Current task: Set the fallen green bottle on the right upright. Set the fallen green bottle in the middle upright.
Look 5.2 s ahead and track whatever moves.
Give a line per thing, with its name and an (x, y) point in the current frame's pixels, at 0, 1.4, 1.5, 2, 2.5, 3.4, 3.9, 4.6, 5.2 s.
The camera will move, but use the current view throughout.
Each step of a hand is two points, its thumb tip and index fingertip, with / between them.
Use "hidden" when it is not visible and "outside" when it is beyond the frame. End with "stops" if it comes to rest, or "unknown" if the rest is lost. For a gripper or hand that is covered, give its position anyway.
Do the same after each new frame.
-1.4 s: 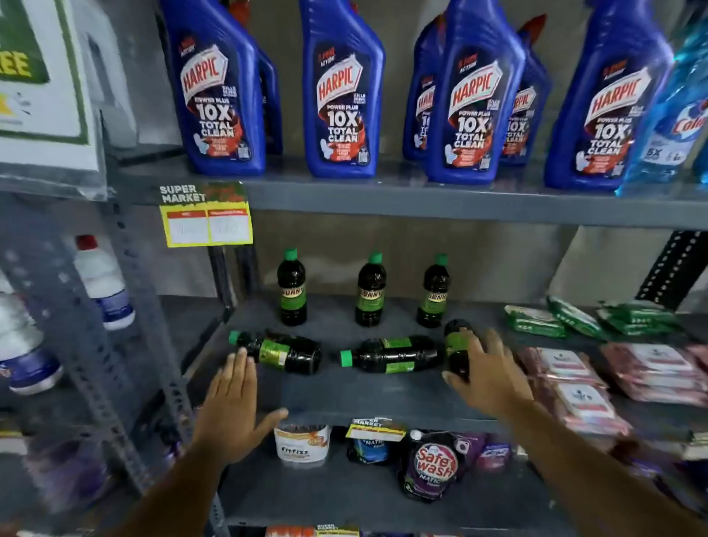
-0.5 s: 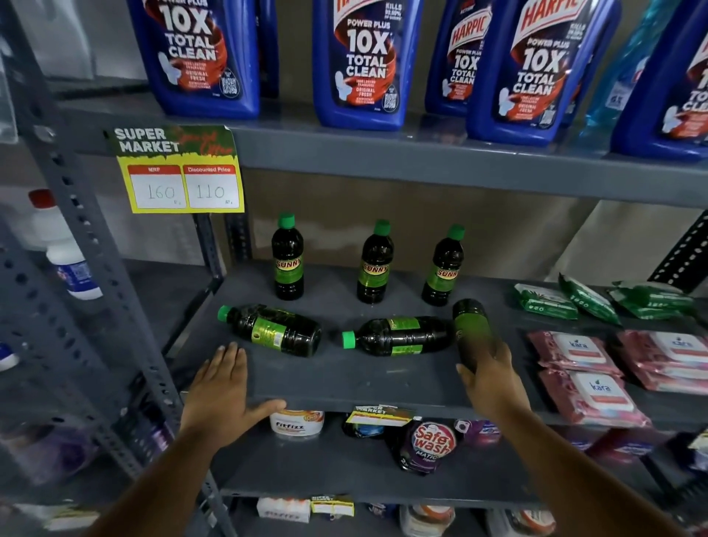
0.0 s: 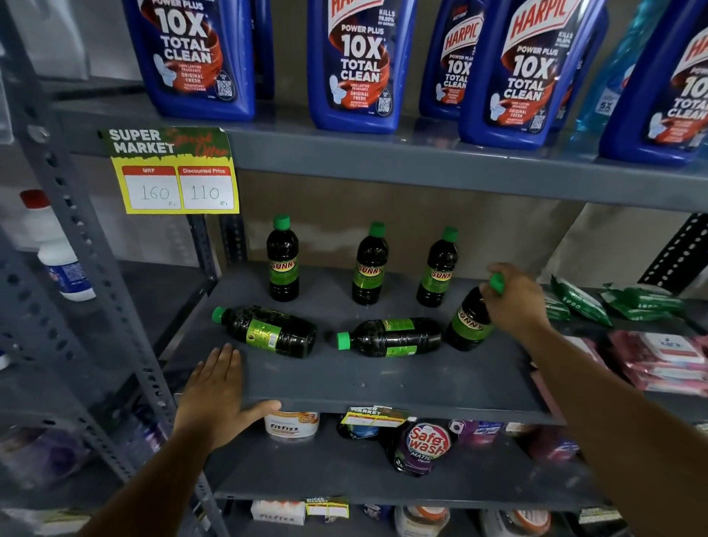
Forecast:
dark bottle with green cap and label: (393, 338) (393, 338) (393, 338) (393, 338) (393, 338) (375, 332) (385, 308) (379, 306) (378, 305)
left hand: (278, 402)/(233, 349) (276, 401)/(236, 344) (276, 402)/(236, 343) (276, 402)/(234, 343) (276, 403)/(234, 343) (275, 401)/(234, 342) (276, 401)/(235, 343) (275, 401)/(234, 343) (269, 398)/(220, 335)
right hand: (485, 287)/(490, 270) (447, 329)/(476, 309) (446, 332)/(475, 311) (447, 346)/(476, 319) (445, 344)/(472, 316) (387, 348)/(372, 308) (366, 326)/(387, 297) (357, 333)/(394, 303) (312, 363)/(324, 327)

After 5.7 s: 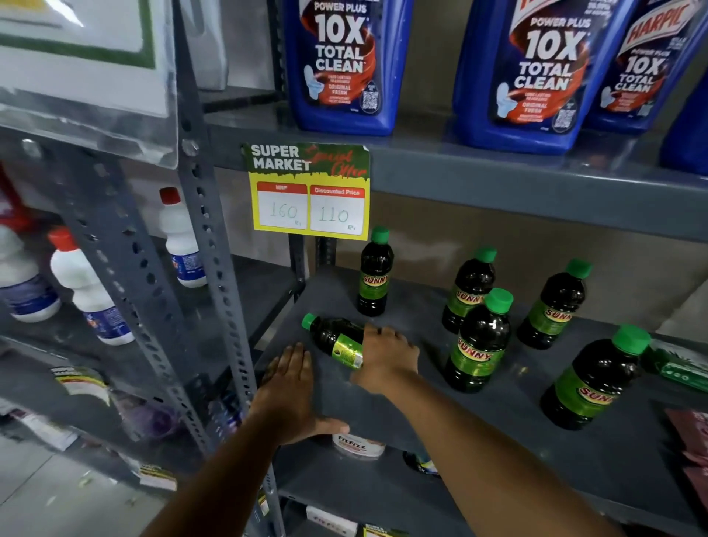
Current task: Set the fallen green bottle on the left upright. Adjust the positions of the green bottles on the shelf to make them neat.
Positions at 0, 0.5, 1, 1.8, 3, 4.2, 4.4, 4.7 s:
dark bottle with green cap and label: (479, 342) (479, 342) (479, 342) (479, 342) (480, 336) (469, 379) stops
dark bottle with green cap and label: (348, 344) (364, 322) (360, 320) (359, 323) (342, 360) stops
right hand: (354, 377)/(369, 330) (340, 358)/(370, 323) (345, 364)/(373, 323) (351, 366)/(369, 337) (434, 357)/(504, 347) (468, 410)/(532, 394) (545, 383)/(630, 401) (534, 399)/(584, 394)

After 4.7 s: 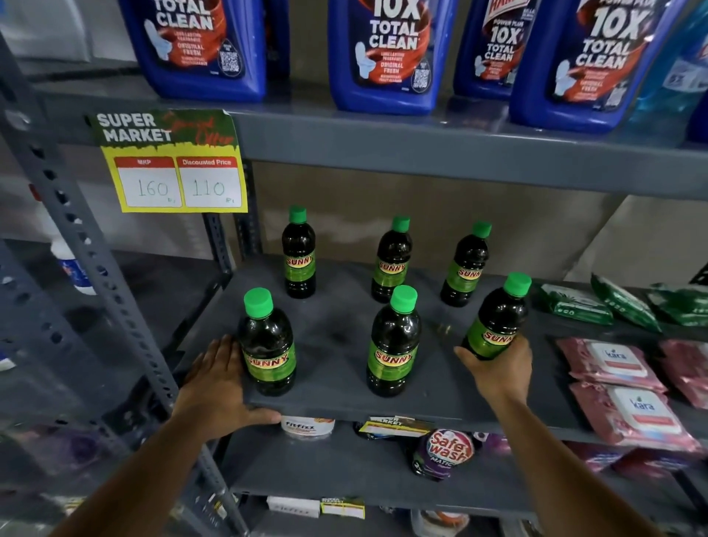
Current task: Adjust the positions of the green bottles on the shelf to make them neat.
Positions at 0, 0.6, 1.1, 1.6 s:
dark bottle with green cap and label: (498, 320) (496, 342) (498, 354) (504, 355)
right hand: (454, 351)/(495, 340) (451, 373)/(486, 368) (459, 387)/(502, 373) (455, 387)/(527, 347)

